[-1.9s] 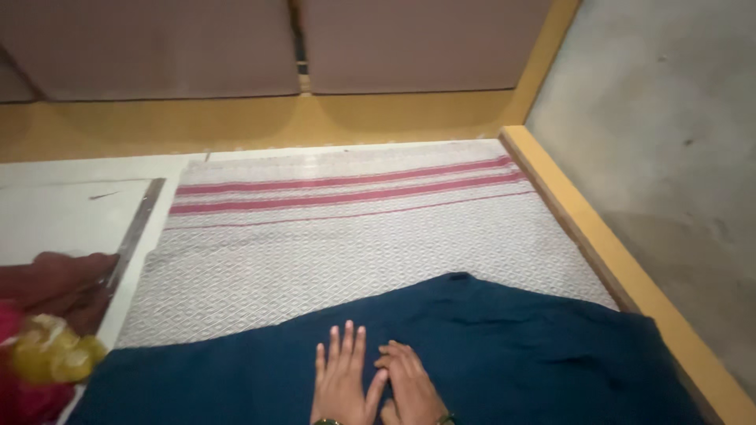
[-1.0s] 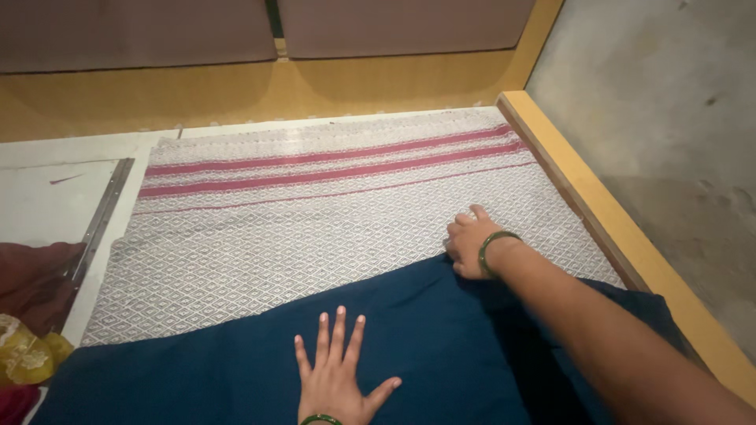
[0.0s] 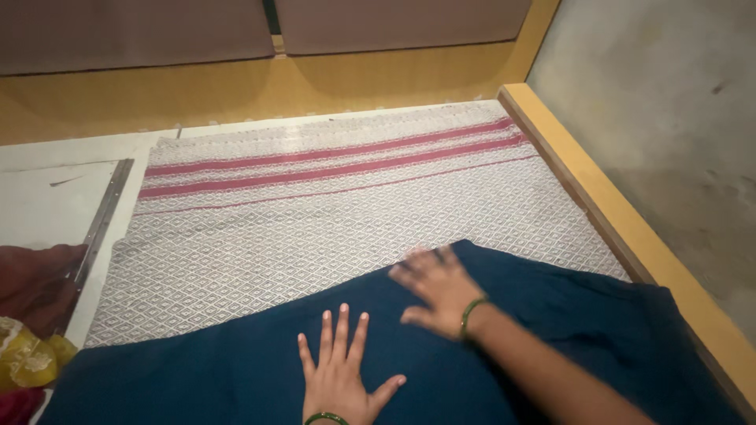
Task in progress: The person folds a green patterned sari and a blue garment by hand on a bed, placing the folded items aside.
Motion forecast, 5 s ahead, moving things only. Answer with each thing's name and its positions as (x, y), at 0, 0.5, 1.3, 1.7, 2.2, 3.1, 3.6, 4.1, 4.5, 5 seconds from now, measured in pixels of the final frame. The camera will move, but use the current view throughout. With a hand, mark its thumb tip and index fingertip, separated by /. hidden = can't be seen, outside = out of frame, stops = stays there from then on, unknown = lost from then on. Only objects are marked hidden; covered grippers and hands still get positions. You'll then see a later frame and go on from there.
dark blue trousers: (425, 348) (425, 348) (425, 348) (425, 348) (425, 348) (425, 348) (425, 348) (392, 368) stops
left hand: (402, 377)/(360, 313) (399, 367)/(357, 315) (460, 386)/(438, 320) outside/(524, 362) outside/(518, 363) (99, 404)/(53, 402) (99, 421)/outside (72, 423)/outside outside (105, 328)/(87, 320)
right hand: (407, 319)/(399, 271) (409, 356)/(402, 306) (534, 357)/(544, 305) (574, 387)/(584, 327) (574, 386)/(583, 329) (381, 355)/(407, 303) outside/(188, 390) outside/(196, 397) outside/(197, 401) (43, 422)/(88, 347)

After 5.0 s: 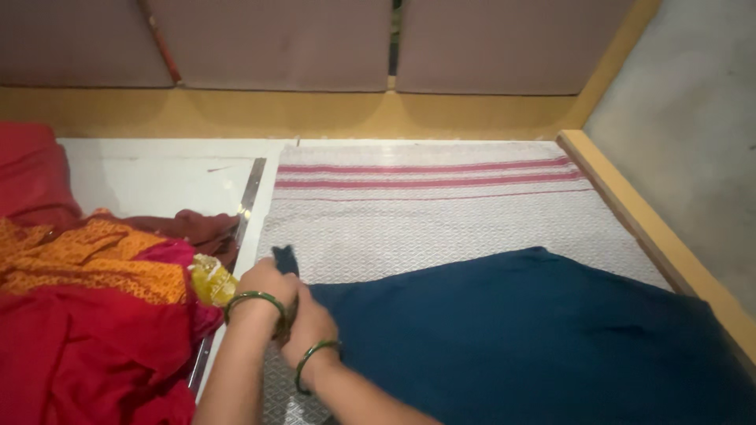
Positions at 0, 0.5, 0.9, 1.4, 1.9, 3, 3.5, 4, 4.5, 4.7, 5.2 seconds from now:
dark blue trousers: (496, 345) (550, 327) (553, 351) (565, 355) (555, 356) (570, 359) (595, 356) (596, 365) (526, 363) (468, 365) (506, 375)
left hand: (295, 273)/(276, 268) (521, 350)/(513, 297) outside/(500, 391) outside/(495, 399) outside/(498, 408) (484, 416)/(451, 389) (486, 391)/(484, 401) (484, 333)/(479, 323) (415, 318)/(410, 283) (354, 323)/(347, 291) (453, 287)/(446, 264)
right hand: (276, 320)/(294, 281) (588, 235)/(571, 240) (716, 363)/(696, 355) (749, 341)/(714, 329) (691, 379)/(691, 381) (706, 386)/(748, 363) outside/(501, 367) outside/(501, 371) (431, 422)/(428, 393) outside/(410, 416) outside/(519, 387)

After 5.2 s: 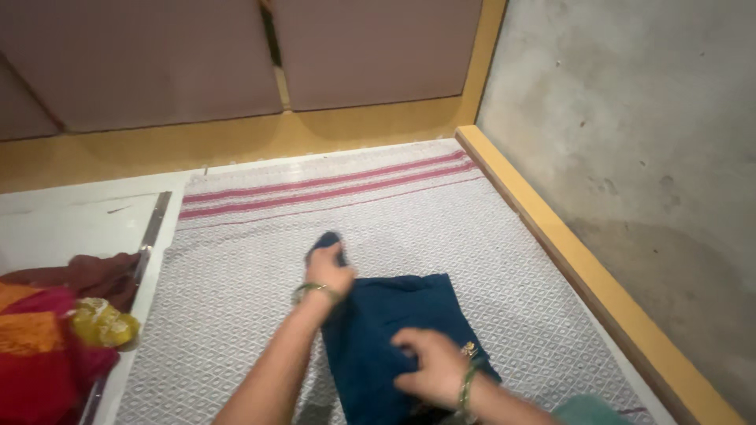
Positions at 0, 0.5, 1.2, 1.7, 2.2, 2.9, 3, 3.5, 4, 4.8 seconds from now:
dark blue trousers: (396, 342) (409, 340) (412, 321) (412, 321) (412, 321) (412, 321) (412, 321) (412, 321) (411, 323) (462, 326)
left hand: (346, 274)/(342, 254) (449, 286)/(434, 266) (443, 372)/(435, 325) (425, 372)/(423, 330) (428, 346)/(439, 304) (348, 270)/(341, 252) (381, 306)/(381, 277) (381, 371)/(350, 355) (404, 359)/(402, 367) (384, 311)/(398, 314)
right hand: (400, 385)/(396, 349) (492, 387)/(479, 362) (452, 368)/(442, 313) (434, 405)/(427, 316) (431, 372)/(425, 334) (431, 382)/(423, 329) (420, 391)/(423, 327) (405, 393)/(418, 319) (423, 383)/(443, 387) (511, 317)/(498, 316)

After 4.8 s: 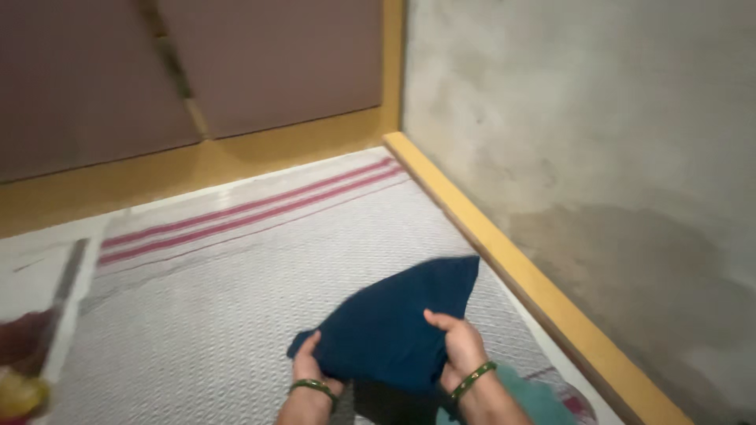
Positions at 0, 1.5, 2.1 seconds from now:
dark blue trousers: (396, 328) outside outside
left hand: (322, 327)/(338, 327) outside outside
right hand: (430, 311)/(422, 312) outside outside

